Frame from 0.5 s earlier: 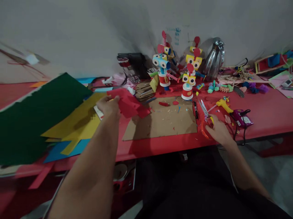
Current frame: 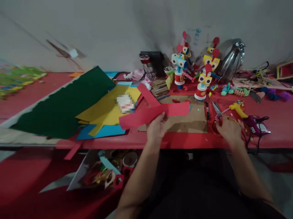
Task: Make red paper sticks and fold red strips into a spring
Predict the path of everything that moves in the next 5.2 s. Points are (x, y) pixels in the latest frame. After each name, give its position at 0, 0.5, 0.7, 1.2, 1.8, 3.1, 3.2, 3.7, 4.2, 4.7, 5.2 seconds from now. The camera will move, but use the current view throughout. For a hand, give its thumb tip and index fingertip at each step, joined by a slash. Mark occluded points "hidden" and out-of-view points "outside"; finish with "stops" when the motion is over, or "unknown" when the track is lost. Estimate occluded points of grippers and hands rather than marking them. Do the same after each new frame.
long red paper strip: (156, 114) (171, 121) (170, 125) (173, 121) (170, 124) stops
left hand: (164, 111)/(159, 111) (174, 122)/(170, 122) (155, 122)/(151, 122) (123, 123)/(127, 120) (180, 128)/(184, 127) (150, 127)/(148, 130) (151, 127)/(151, 127) (181, 124)/(182, 125) (182, 125)/(180, 126) (182, 125)/(178, 127) (182, 125)/(178, 127)
right hand: (217, 122)/(221, 116) (188, 121)/(186, 116) (191, 124)/(187, 121) (194, 121)/(188, 121) (188, 125)/(186, 126) (189, 121)/(193, 124) (190, 122)/(192, 124) (188, 123)/(189, 126) (188, 123)/(191, 126) (191, 123)/(194, 126) (191, 131)/(186, 125)

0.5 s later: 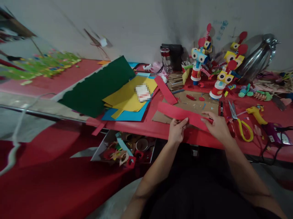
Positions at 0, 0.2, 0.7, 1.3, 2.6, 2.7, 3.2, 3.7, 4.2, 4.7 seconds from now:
left hand: (189, 117)/(184, 117) (171, 114)/(167, 114) (142, 111)/(145, 109) (192, 124)/(195, 124) (164, 119)/(162, 121) (164, 119)/(165, 119) (194, 121)/(194, 121) (194, 121)/(192, 123) (194, 121)/(190, 123) (194, 122)/(190, 123)
right hand: (202, 118)/(201, 113) (204, 121)/(201, 119) (208, 119)/(201, 119) (201, 123)/(198, 124) (202, 119)/(205, 122) (202, 119)/(205, 122) (201, 121)/(201, 123) (200, 121)/(203, 124) (203, 121)/(206, 124) (203, 129)/(198, 123)

